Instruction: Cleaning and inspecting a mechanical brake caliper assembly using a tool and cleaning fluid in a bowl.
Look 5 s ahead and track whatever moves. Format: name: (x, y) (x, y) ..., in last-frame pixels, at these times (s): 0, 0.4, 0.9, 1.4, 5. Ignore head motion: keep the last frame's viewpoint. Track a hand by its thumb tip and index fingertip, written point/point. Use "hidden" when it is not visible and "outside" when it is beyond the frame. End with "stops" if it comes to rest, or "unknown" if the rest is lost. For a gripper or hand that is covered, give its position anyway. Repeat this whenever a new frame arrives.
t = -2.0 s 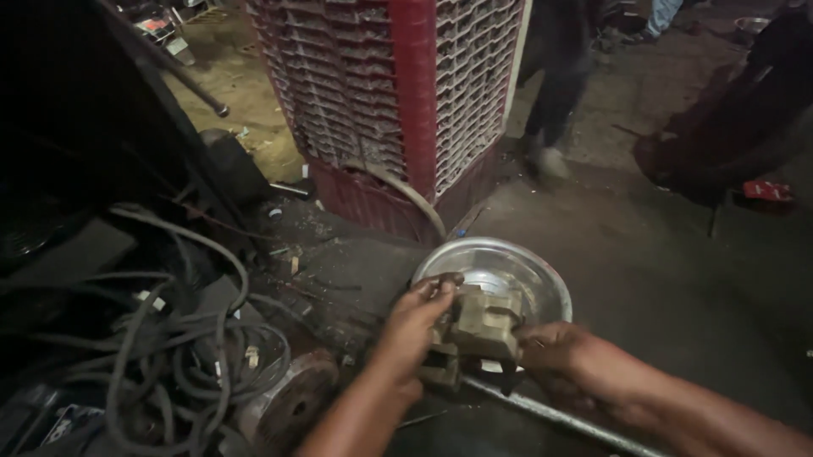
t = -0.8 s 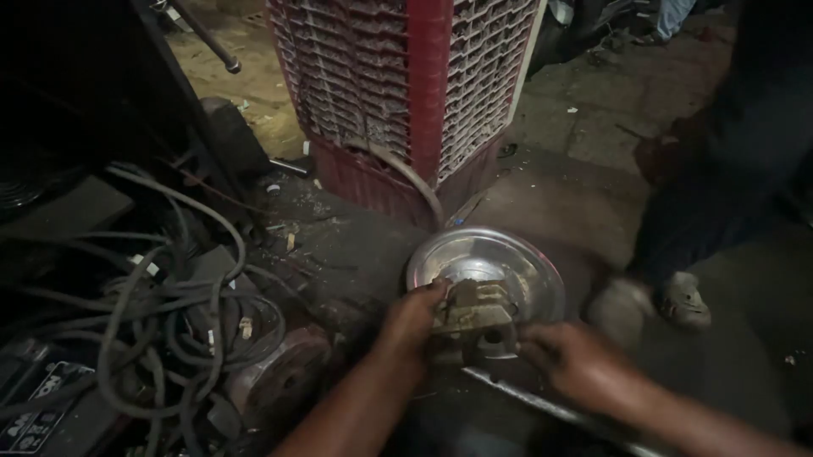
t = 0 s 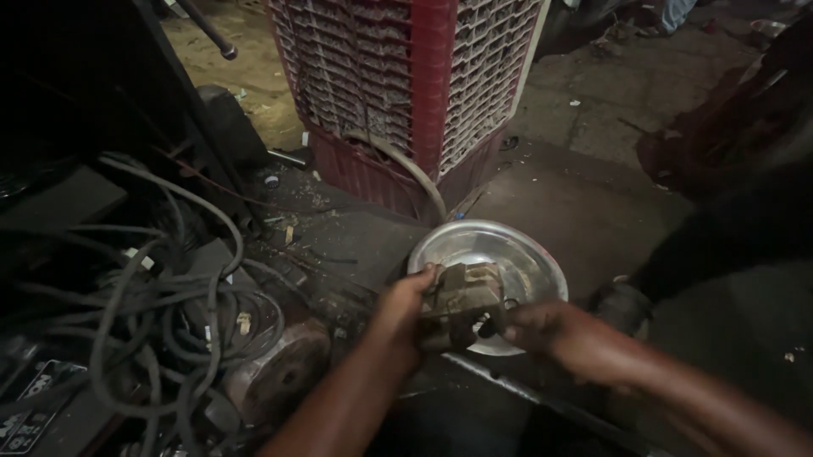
metal brake caliper: (460, 305) (451, 301) (454, 304) (453, 306) (498, 235)
left hand: (432, 267)/(455, 278) (424, 266)/(448, 275) (423, 271)/(445, 281) (423, 274)/(448, 281) (473, 220)/(476, 230)
right hand: (508, 334)/(498, 327) (504, 333)/(502, 325) (504, 329)/(503, 323) (502, 343)/(493, 327) (679, 324)/(663, 309)

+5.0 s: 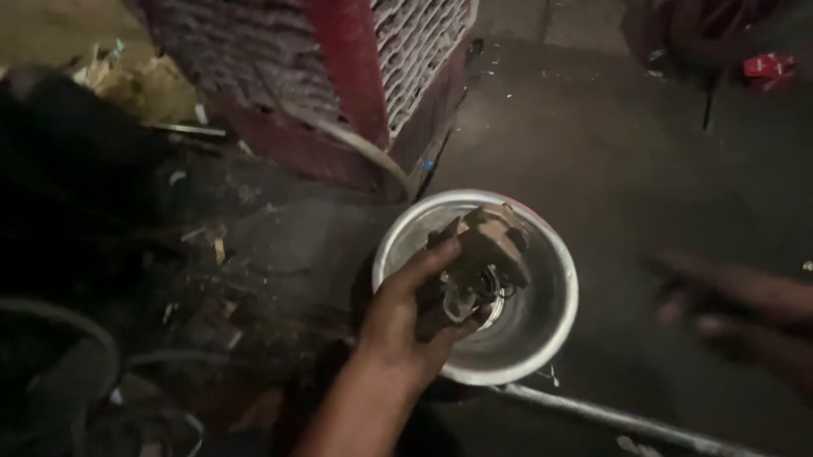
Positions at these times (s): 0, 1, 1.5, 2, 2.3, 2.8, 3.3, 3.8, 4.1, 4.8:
metal brake caliper: (480, 260) (483, 282) (495, 280) (537, 292) (533, 301) (514, 304) (503, 306) (496, 307) (493, 310) (488, 325)
thin metal pick tool: hidden (524, 313) (521, 300) (534, 315) (542, 325) (557, 342) (512, 348) (500, 341) hidden hidden
left hand: (440, 255)/(451, 248) (473, 253)/(482, 248) (488, 268)/(461, 237) (543, 322)/(521, 241) (568, 343)/(540, 283) (534, 296)/(513, 269) (518, 291)/(484, 276) (509, 278)/(478, 275) (498, 270)/(461, 267) (480, 265)/(498, 297)
right hand: (745, 330)/(718, 303) (544, 335)/(537, 321) (536, 308)/(523, 290) (574, 339)/(555, 311) (577, 348)/(557, 329) (585, 357)/(560, 324) (534, 362)/(519, 344) (516, 364)/(510, 346) (518, 372)/(509, 347) (517, 388)/(504, 355)

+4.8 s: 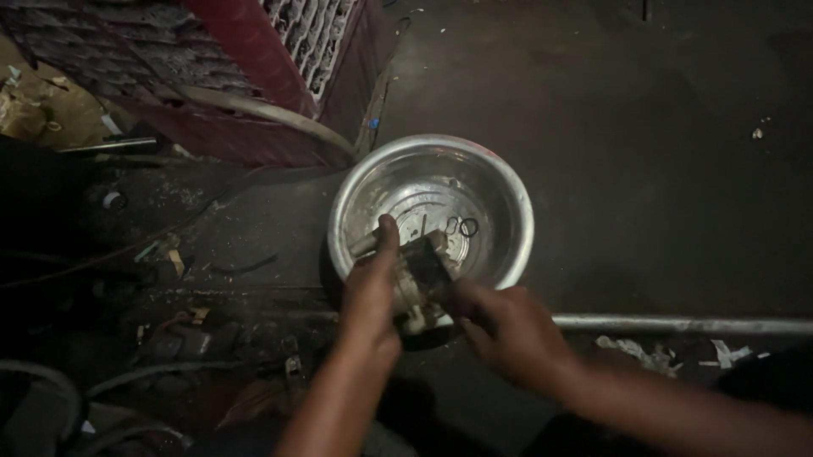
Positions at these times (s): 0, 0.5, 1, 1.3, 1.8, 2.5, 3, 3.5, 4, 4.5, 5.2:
metal brake caliper: (414, 274) (414, 281) (412, 295) (405, 282) (401, 281) (402, 279) (405, 279) (402, 290) (412, 299) (408, 302) (402, 300)
left hand: (383, 218)/(423, 244) (381, 231)/(413, 252) (369, 245)/(428, 266) (392, 247)/(393, 251) (397, 253)/(375, 250) (417, 276)/(383, 261) (416, 280)/(378, 258) (397, 272)/(380, 266) (428, 307)/(394, 267) (422, 301)/(394, 269) (413, 294)/(387, 267)
right hand: (457, 324)/(437, 297) (464, 323)/(436, 296) (460, 325)/(437, 302) (448, 320)/(437, 320) (438, 328)/(423, 316) (446, 320)/(441, 335) (443, 328)/(449, 338) (442, 333)/(440, 336) (448, 341)/(444, 353) (428, 343)/(426, 349) (429, 355)/(434, 371)

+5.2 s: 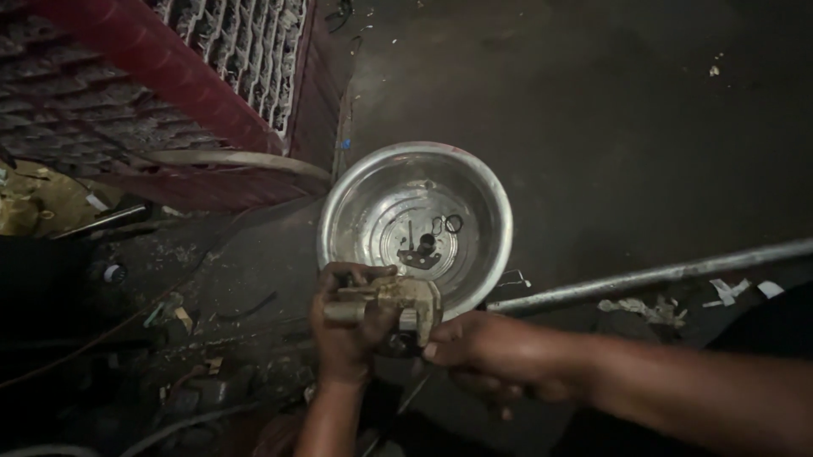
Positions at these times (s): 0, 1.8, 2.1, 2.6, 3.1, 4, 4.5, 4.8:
metal brake caliper: (387, 306) (379, 378) (376, 364) (372, 380) (403, 363) (410, 371) (411, 373) (419, 342)
left hand: (396, 298)/(367, 278) (308, 361)/(350, 331) (310, 341)/(349, 319) (298, 361)/(354, 326) (305, 352)/(353, 333) (316, 354)/(381, 325) (359, 351)/(401, 330) (353, 337)/(396, 332)
right hand: (425, 351)/(436, 365) (508, 423)/(471, 399) (488, 390)/(422, 369) (471, 376)/(418, 364) (479, 374)/(434, 353) (477, 383)/(417, 380) (487, 370)/(441, 342) (500, 305)/(462, 277)

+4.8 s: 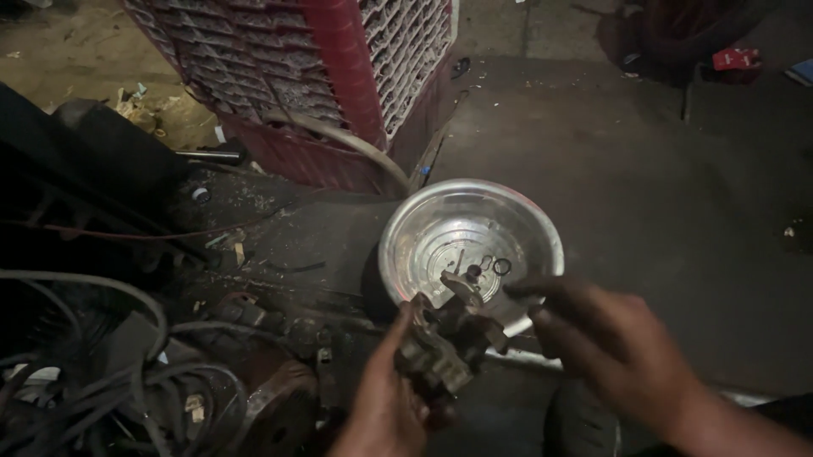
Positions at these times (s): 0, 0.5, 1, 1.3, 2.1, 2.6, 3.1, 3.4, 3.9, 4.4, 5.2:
metal brake caliper: (447, 340) (467, 345) (445, 296) (436, 325) (425, 320) (426, 326) (426, 320) (420, 319) (429, 328) (425, 329) (421, 330)
thin metal pick tool: hidden hidden (505, 279) hidden hidden (476, 334) (472, 338) (469, 340) (464, 345) (477, 333) (465, 336)
left hand: (403, 306)/(427, 327) (400, 301)/(452, 303) (435, 320)/(442, 317) (404, 344)/(404, 253) (412, 309)/(405, 276) (429, 341)/(404, 280) (426, 338)/(396, 280) (427, 321)/(394, 284) (435, 326)/(405, 287) stops
right hand: (542, 328)/(518, 295) (528, 311)/(506, 298) (533, 295)/(510, 292) (510, 330)/(486, 324) (516, 344)/(496, 321) (500, 352)/(480, 320) (494, 360)/(474, 310) (500, 351)/(483, 317) (494, 367)/(459, 345) (498, 345)/(472, 316) (489, 357)/(470, 324)

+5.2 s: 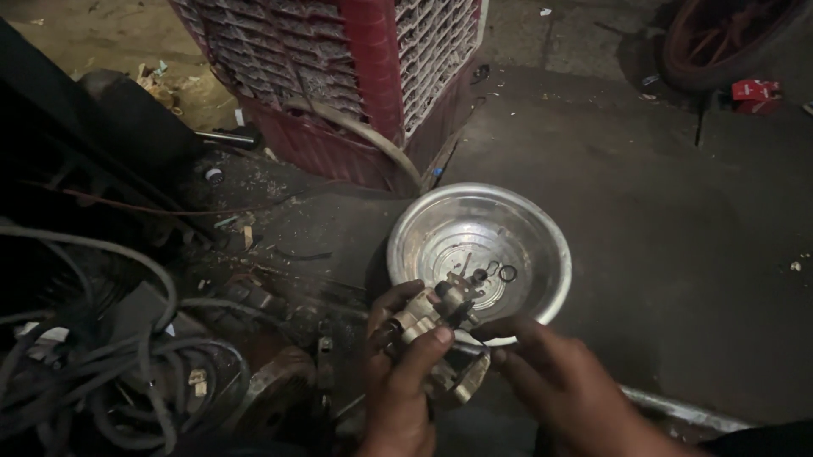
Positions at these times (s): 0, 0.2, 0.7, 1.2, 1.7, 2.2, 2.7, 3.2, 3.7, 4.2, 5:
metal brake caliper: (436, 333) (436, 339) (434, 340) (400, 333) (388, 324) (385, 331) (388, 337) (385, 335) (387, 337) (385, 338) (392, 330)
thin metal pick tool: (478, 343) (475, 352) (476, 353) (455, 336) (434, 320) (430, 334) (433, 341) (436, 348) hidden hidden hidden
left hand: (446, 330)/(423, 289) (444, 338)/(426, 286) (447, 330)/(432, 294) (411, 320)/(397, 288) (346, 293)/(376, 285) (324, 307)/(391, 278) (327, 321)/(369, 284) (318, 318)/(375, 279) (324, 320)/(373, 279) (323, 319)/(388, 282) (334, 317)/(376, 295)
right hand: (500, 366)/(483, 332) (497, 361)/(469, 345) (499, 363)/(481, 348) (454, 362)/(437, 352) (458, 347)/(442, 312) (444, 359)/(414, 325) (453, 391)/(421, 346) (458, 376)/(430, 342) (453, 384)/(412, 333) (449, 384)/(420, 339) (447, 377)/(418, 323)

